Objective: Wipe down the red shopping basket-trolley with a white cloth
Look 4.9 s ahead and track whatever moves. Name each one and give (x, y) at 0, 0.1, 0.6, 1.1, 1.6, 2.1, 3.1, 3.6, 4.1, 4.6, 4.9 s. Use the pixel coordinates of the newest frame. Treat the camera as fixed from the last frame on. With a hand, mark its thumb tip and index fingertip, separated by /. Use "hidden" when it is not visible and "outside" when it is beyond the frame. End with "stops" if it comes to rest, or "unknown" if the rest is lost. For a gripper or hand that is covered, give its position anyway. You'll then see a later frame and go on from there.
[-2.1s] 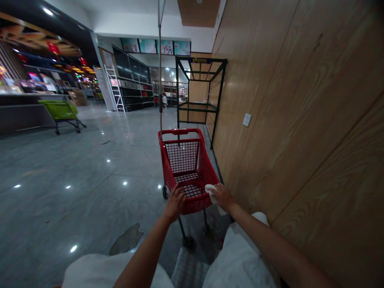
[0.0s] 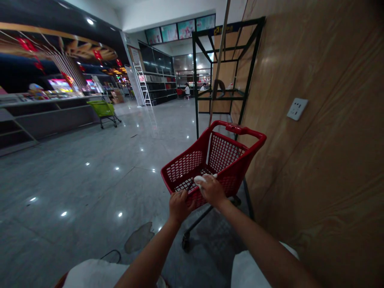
white cloth: (202, 181) (196, 190) (203, 178) (229, 162) (211, 182) (193, 185) (224, 168) (192, 190) (214, 175) (211, 193) (223, 173)
right hand: (201, 185)/(195, 180) (193, 192)/(187, 185) (202, 185)/(194, 180) (227, 168)/(220, 163) (208, 183)/(201, 179) (194, 197)/(184, 190) (225, 172)/(217, 166) (191, 199)/(182, 193) (215, 179)/(206, 174) (213, 184)/(203, 179) (221, 180)/(213, 173)

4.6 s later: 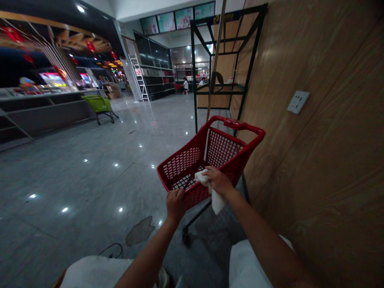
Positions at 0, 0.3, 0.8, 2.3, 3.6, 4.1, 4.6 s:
white cloth: (209, 187) (221, 168) (213, 185) (211, 176) (190, 179) (224, 161) (196, 179)
right hand: (212, 178)/(202, 174) (220, 174)/(211, 168) (212, 172)/(209, 169) (205, 171)/(206, 173) (185, 192)/(177, 188) (218, 165)/(212, 160) (194, 186)/(187, 182)

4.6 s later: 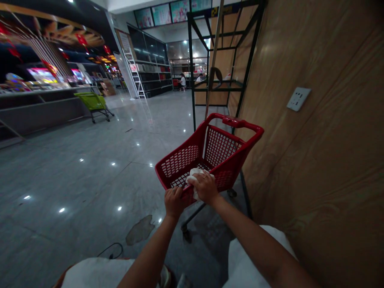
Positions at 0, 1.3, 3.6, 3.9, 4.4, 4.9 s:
red shopping trolley: (205, 164) (190, 159) (169, 160) (168, 160) stops
white cloth: (196, 178) (234, 154) (200, 147) (205, 149) (212, 142) (189, 156)
left hand: (185, 192)/(182, 193) (192, 166)/(192, 152) (192, 164)/(185, 151) (193, 164)/(184, 152) (182, 171)/(171, 159) (178, 174)/(168, 157)
right hand: (194, 185)/(187, 181) (232, 157)/(222, 152) (183, 155)/(177, 149) (192, 149)/(191, 145) (211, 141)/(206, 142) (180, 164)/(173, 159)

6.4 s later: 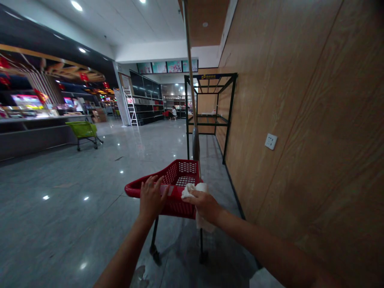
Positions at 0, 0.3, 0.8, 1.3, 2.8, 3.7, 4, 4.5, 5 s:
red shopping trolley: (175, 190) (177, 186) (177, 190) (181, 191) (192, 203) stops
white cloth: (197, 200) (200, 203) (190, 193) hidden (208, 219) (209, 225) (196, 224) (215, 222) (192, 225)
left hand: (166, 186)/(162, 177) (190, 190)/(183, 188) (183, 199)/(180, 205) (166, 208)/(165, 214) (184, 209)/(179, 215) (182, 210)/(179, 217) (182, 208)/(180, 216) (179, 208)/(177, 217) (179, 210)/(176, 217)
right hand: (192, 201)/(182, 200) (200, 201)/(191, 198) (186, 191)/(183, 185) unknown

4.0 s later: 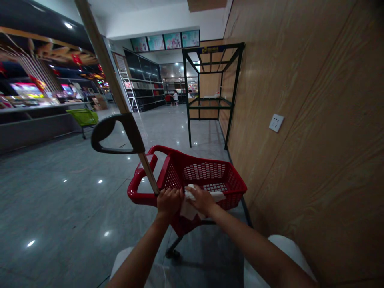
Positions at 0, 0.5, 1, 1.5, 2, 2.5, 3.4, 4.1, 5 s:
white cloth: (194, 203) (213, 202) (191, 204) (215, 195) (224, 191) (196, 195) (188, 204) (190, 204) (207, 201)
left hand: (180, 189)/(179, 197) (177, 189)/(175, 197) (178, 191)/(175, 197) (175, 190)/(172, 198) (175, 189)/(173, 198) (179, 189)/(176, 197) (176, 190)/(174, 197) (175, 190)/(174, 198) (199, 197)/(198, 200)
right hand: (189, 200)/(187, 189) (212, 197)/(212, 189) (185, 199)/(184, 194) (205, 196)/(198, 194) (219, 173)/(211, 161) (190, 201)/(192, 186) (183, 198)/(179, 193) (188, 199)/(183, 194) (207, 199)/(203, 194)

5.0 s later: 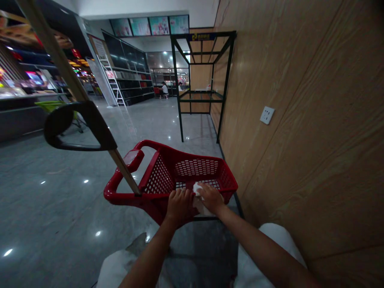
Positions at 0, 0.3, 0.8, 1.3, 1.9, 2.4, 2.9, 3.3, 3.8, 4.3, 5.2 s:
white cloth: (200, 197) (219, 194) (211, 203) (194, 201) (198, 206) (220, 206) (162, 205) (191, 203) (189, 204) (166, 203) (208, 200)
left hand: (191, 194)/(190, 197) (190, 194)/(189, 197) (184, 196)/(183, 200) (183, 196)/(182, 198) (180, 198)/(179, 202) (149, 196)/(148, 196) (151, 195)/(151, 196) (152, 194)/(153, 196) (153, 195)/(154, 197) (153, 194)/(154, 197) (199, 194)/(197, 199)
right hand: (200, 195)/(195, 191) (219, 197)/(216, 191) (210, 202)/(207, 195) (189, 203)/(185, 195) (195, 206)/(190, 199) (220, 207)/(216, 202) (159, 203)/(152, 194) (186, 207)/(184, 197) (192, 206)/(184, 198) (161, 204)/(156, 195) (213, 202)/(207, 196)

